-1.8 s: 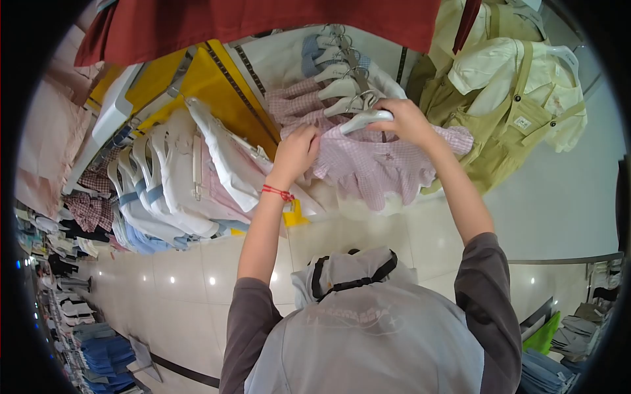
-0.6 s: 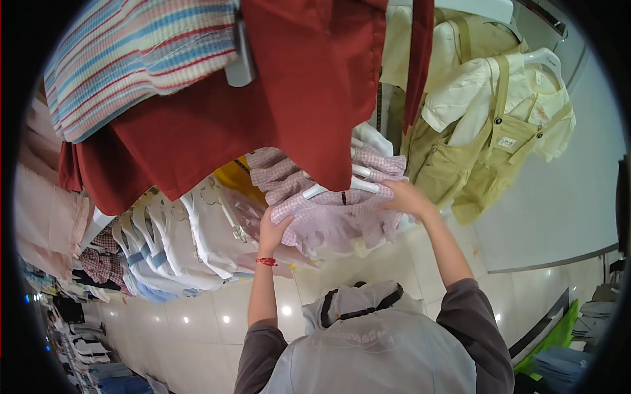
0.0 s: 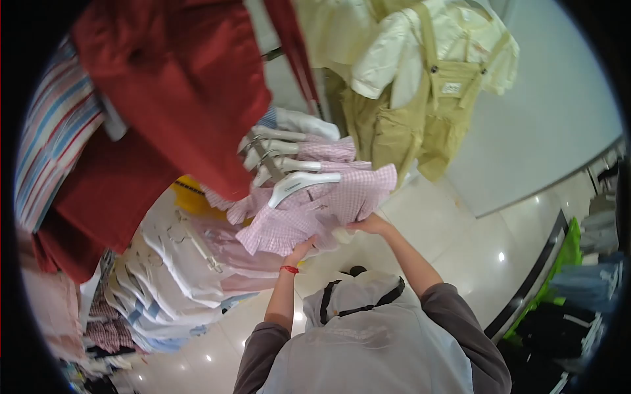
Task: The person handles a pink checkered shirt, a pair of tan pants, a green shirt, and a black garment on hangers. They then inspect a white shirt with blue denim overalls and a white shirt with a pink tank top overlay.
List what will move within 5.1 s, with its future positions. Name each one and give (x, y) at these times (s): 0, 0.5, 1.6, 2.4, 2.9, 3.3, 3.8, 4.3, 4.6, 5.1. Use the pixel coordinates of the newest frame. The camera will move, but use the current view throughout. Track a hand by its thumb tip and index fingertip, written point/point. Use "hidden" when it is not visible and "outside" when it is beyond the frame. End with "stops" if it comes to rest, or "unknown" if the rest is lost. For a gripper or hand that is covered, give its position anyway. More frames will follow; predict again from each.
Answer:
pink checkered shirt on white hanger: (315, 213) (333, 233) (323, 238) (313, 236) (316, 235) (307, 229) (306, 229) (313, 229) (315, 234) (336, 241)
left hand: (316, 236)/(314, 237) (293, 252)/(289, 247) (307, 276)/(296, 268) (340, 264)/(338, 266) (348, 272)/(344, 271) (317, 252)/(311, 249) (317, 255)/(318, 244) (328, 255)/(333, 246) (357, 269)/(358, 265) (398, 304)/(401, 305)
right hand: (346, 224)/(347, 205) (398, 240)/(401, 236) (378, 276)/(383, 262) (340, 285)/(338, 275) (341, 279)/(342, 264) (380, 247)/(382, 245) (351, 251)/(352, 246) (350, 262)/(354, 259) (357, 272)/(361, 269) (402, 313)/(403, 309)

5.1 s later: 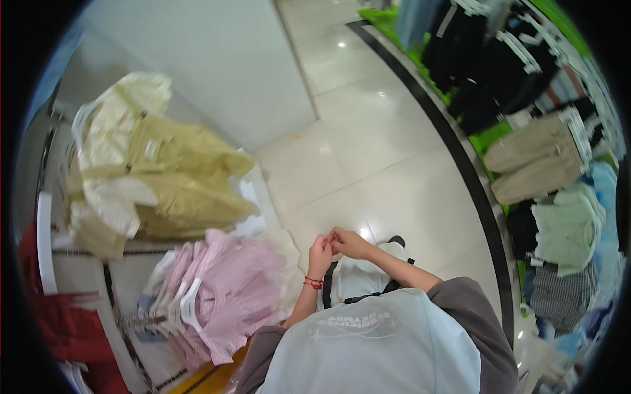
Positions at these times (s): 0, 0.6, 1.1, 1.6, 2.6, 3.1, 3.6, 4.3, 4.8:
tan drawstring pants on clip hanger: (532, 160) (532, 160) (532, 160) (527, 170) (502, 182) (516, 175) (509, 174) (514, 175) (511, 168)
left hand: (328, 241)/(331, 238) (487, 211)/(486, 208) (548, 134)/(544, 113) (538, 146)/(538, 143) (475, 148)/(468, 148) (517, 182)/(514, 184) (511, 171)/(510, 176) (517, 196)/(513, 202) (517, 206)/(514, 214)
right hand: (332, 243)/(331, 240) (496, 215)/(495, 215) (562, 175)/(569, 187) (550, 178)/(550, 179) (517, 225)/(511, 230) (531, 182)/(524, 181) (509, 204)/(506, 203) (525, 207)/(520, 203) (520, 225)/(514, 228)

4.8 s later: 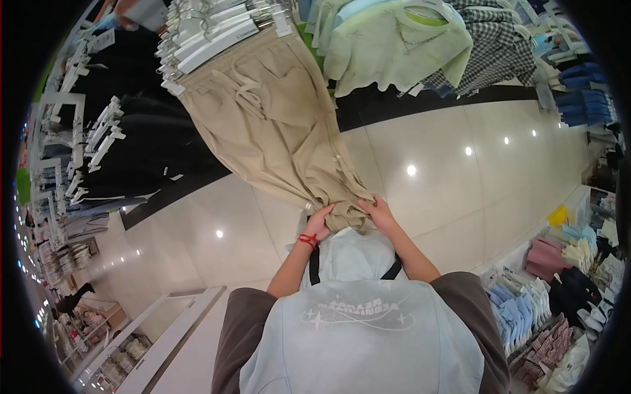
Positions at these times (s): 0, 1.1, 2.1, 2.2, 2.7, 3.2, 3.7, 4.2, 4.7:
tan drawstring pants on clip hanger: (274, 128) (262, 112) (268, 116) (267, 117) (267, 109) (264, 113) (253, 109) (249, 94) (234, 95)
left hand: (332, 204)/(342, 202) (334, 209)/(330, 200) (307, 202)/(302, 202) (309, 201)/(304, 201) (324, 189)/(314, 178) (236, 118)/(201, 103) (190, 79)/(168, 66) (197, 100)/(180, 95) (187, 95)/(186, 87)
right hand: (360, 202)/(363, 195) (351, 197)/(356, 194) (347, 190)/(350, 197) (348, 188)/(350, 193) (348, 189)/(347, 184) (338, 209)/(341, 202) (336, 206)/(338, 199) (293, 72)/(305, 31) (264, 27)/outside

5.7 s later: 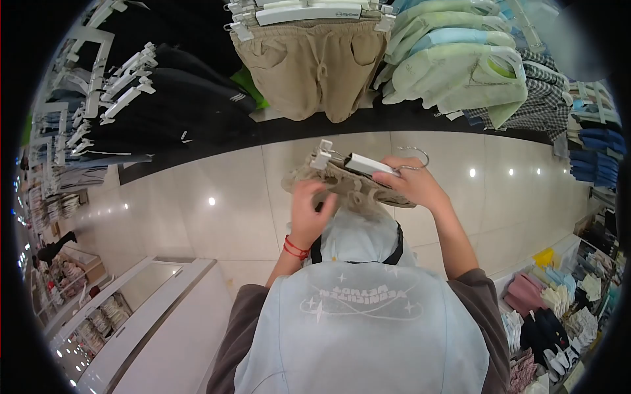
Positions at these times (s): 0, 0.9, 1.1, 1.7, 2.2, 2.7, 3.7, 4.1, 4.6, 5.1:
tan drawstring pants on clip hanger: (353, 187) (371, 160) (362, 172) (346, 174) (351, 168) (360, 161) (355, 169) (353, 177) (332, 145) (320, 76)
left hand: (331, 200)/(315, 180) (332, 204)/(335, 212) (358, 191)/(357, 188) (364, 199)/(365, 203) (343, 196)/(338, 199) (364, 196)/(354, 182) (343, 180)/(323, 167) (325, 182)/(316, 173) (283, 141)/(276, 143) (249, 47)/(245, 48)
right hand: (377, 175)/(383, 175) (401, 153)/(403, 159) (386, 184)/(388, 172) (368, 200)/(374, 187) (378, 182)/(385, 176) (378, 180)/(388, 171) (380, 189)/(384, 174) (381, 186)/(390, 169) (374, 130)/(387, 118) (349, 20)/(371, 9)

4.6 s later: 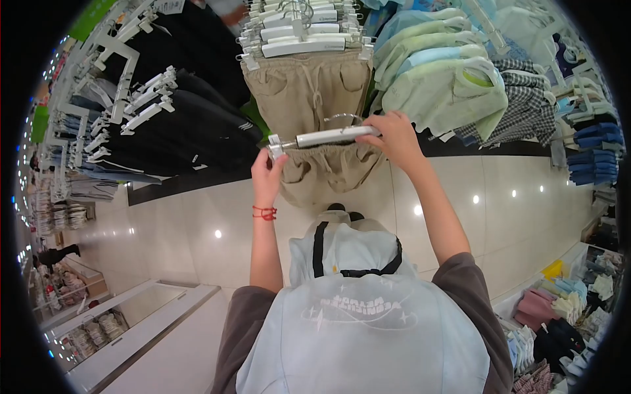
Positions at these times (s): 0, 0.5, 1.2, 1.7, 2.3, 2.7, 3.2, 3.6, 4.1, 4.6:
tan drawstring pants on clip hanger: (330, 165) (316, 101) (310, 102) (328, 108) stops
light green T-shirt with chain necklace: (449, 98) (449, 98) (449, 98) (449, 98) (449, 98) (448, 102) (449, 103) (449, 99) (444, 104) (436, 104)
left hand: (285, 155)/(278, 157) (258, 75)/(254, 76) (268, 93)/(263, 93) (423, 144)/(424, 128) (464, 101)/(464, 103) (459, 122)/(463, 124) (470, 147)/(469, 141) (468, 138)/(463, 129) (467, 149)/(466, 148) (415, 110)/(391, 96)
right hand: (360, 140)/(371, 130) (333, 50)/(350, 40) (357, 70)/(359, 42) (418, 154)/(425, 146) (487, 106)/(485, 100) (478, 124)/(471, 123) (480, 136)/(476, 135) (479, 137)/(480, 141) (477, 148)/(477, 146) (480, 150)/(481, 147)

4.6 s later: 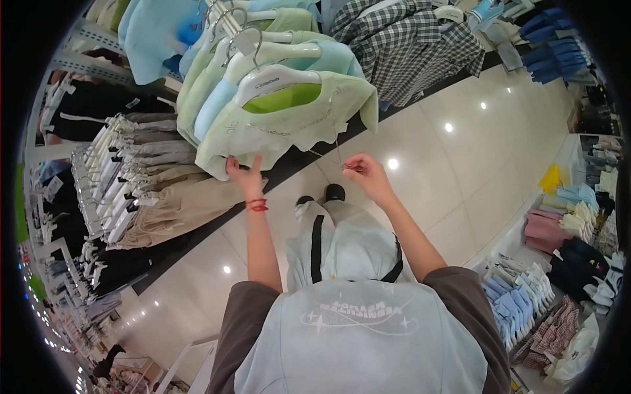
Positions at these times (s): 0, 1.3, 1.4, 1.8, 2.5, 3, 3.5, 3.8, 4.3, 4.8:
light green T-shirt with chain necklace: (288, 121) (293, 150) (293, 152) (295, 151) (296, 149) (295, 149) (305, 144) (304, 144) (294, 143) (292, 142)
left hand: (259, 154)/(229, 155) (310, 200)/(322, 196) (295, 199)/(307, 196) (269, 208)/(264, 197) (270, 213)/(274, 215) (273, 216)/(274, 210) (267, 222)/(279, 212) (280, 233)/(288, 231) (299, 213)/(307, 213) (266, 211)/(269, 212)
right hand: (344, 172)/(347, 164) (340, 166)/(331, 175) (340, 163)/(333, 165) (355, 166)/(352, 159) (362, 173)/(365, 173) (350, 188)/(353, 187) (369, 169)/(375, 170) (365, 170)/(373, 163) (311, 219)/(320, 212) (324, 202)/(327, 197)

